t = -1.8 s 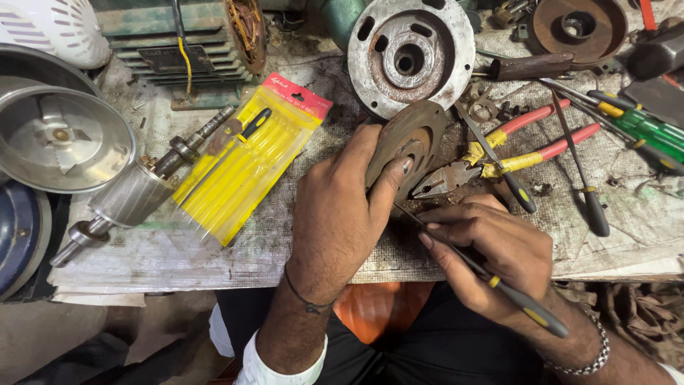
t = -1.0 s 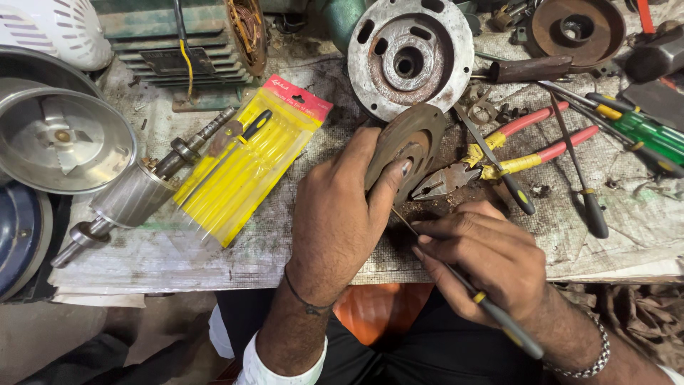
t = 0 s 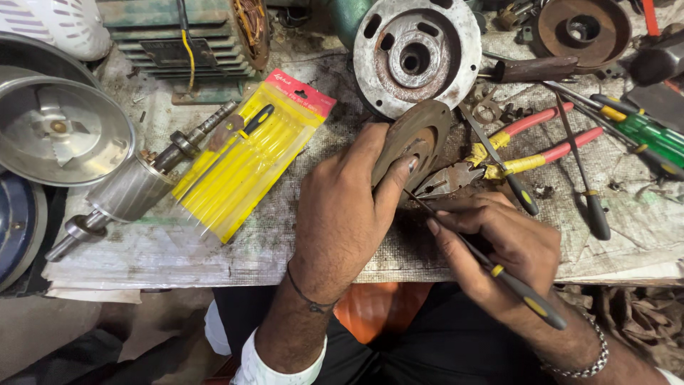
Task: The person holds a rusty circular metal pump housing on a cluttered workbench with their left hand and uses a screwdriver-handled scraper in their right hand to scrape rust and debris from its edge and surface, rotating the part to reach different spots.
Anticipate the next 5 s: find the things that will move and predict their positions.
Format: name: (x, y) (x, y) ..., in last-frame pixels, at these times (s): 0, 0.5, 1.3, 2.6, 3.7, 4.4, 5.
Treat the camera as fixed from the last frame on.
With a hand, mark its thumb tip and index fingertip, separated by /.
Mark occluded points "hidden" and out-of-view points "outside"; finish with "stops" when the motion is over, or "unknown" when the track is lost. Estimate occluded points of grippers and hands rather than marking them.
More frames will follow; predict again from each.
thin scraper file with black and yellow handle: (497, 271) (500, 283) (498, 263) (497, 254) (530, 229) (509, 229) (498, 231)
right hand: (442, 228)/(455, 227) (436, 234)/(451, 228) (453, 242)/(448, 224) (453, 229)/(454, 220) (466, 214)/(483, 211) (454, 215)/(472, 210) (445, 218)/(453, 212)

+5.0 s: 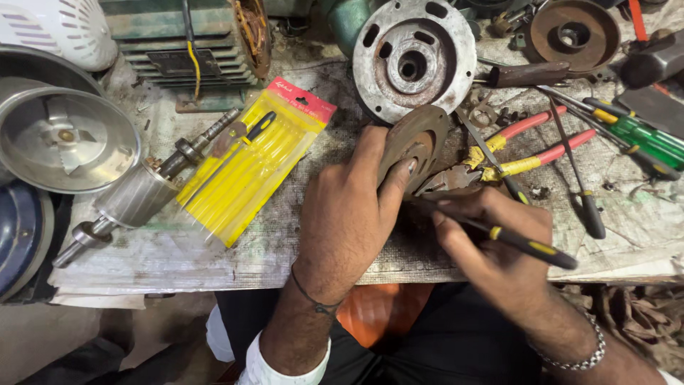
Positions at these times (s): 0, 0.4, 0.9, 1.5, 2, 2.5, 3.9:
thin scraper file with black and yellow handle: (495, 232) (491, 243) (493, 247) (494, 254) (490, 250) stops
right hand: (443, 221)/(450, 214) (439, 227)/(448, 217) (441, 229)/(449, 215) (436, 226)/(459, 228) (437, 228)/(450, 223) (432, 224)/(445, 216) (431, 231)/(447, 223)

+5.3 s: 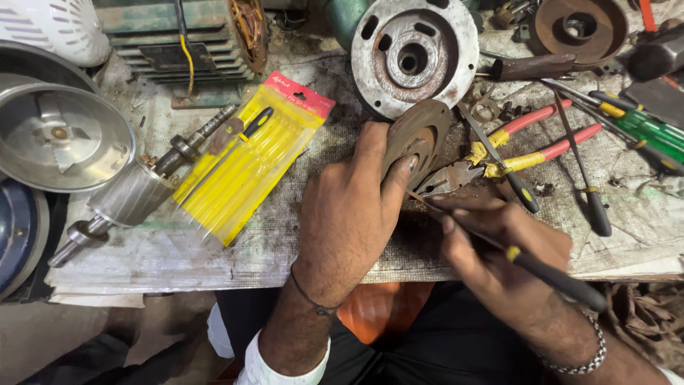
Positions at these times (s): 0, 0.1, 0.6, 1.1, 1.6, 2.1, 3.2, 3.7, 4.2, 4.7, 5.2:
thin scraper file with black and yellow handle: (512, 253) (491, 244) (513, 258) (521, 257) (501, 266) (503, 253) (479, 242) (479, 230) (479, 234) (484, 235) (481, 243)
left hand: (411, 161)/(388, 129) (410, 164)/(387, 125) (413, 162)/(390, 133) (414, 160)/(389, 128) (413, 161)/(391, 132) (412, 162)/(389, 131) (405, 157)/(382, 121) stops
right hand: (445, 220)/(468, 219) (433, 224)/(446, 213) (448, 227)/(469, 224) (451, 227)/(477, 223) (442, 231)/(463, 228) (440, 231)/(466, 228) (434, 226)/(439, 202) stops

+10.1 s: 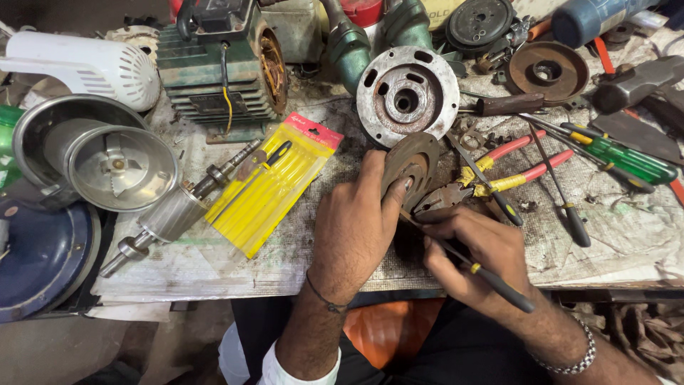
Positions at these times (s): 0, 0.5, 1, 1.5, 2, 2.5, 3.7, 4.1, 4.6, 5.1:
thin scraper file with black and yellow handle: (474, 267) (470, 269) (481, 265) (478, 273) (481, 272) (481, 274) (481, 274) (473, 272) (465, 285) (472, 283)
right hand: (432, 247)/(436, 234) (428, 249)/(437, 239) (434, 247)/(438, 236) (429, 251)/(436, 237) (431, 253)/(437, 236) (432, 250)/(439, 235) (434, 248)/(439, 231) (428, 252)/(435, 237) (427, 267)/(429, 250) (430, 266)/(433, 247)

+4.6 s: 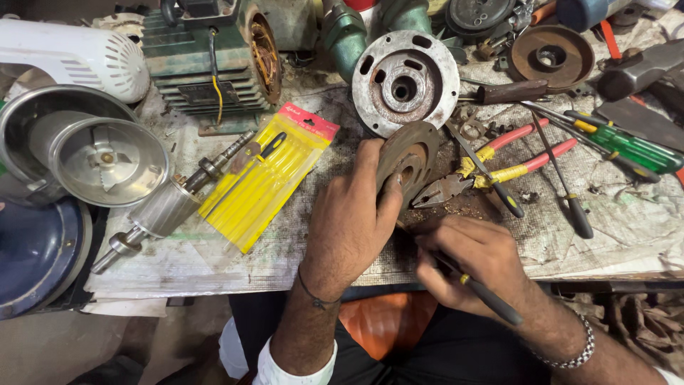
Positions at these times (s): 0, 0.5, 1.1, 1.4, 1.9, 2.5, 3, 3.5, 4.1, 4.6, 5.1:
thin scraper file with black and yellow handle: (464, 278) (472, 275) (456, 282) (457, 284) (454, 286) (451, 284) (447, 286) (449, 282) (449, 289) (446, 292) (453, 288)

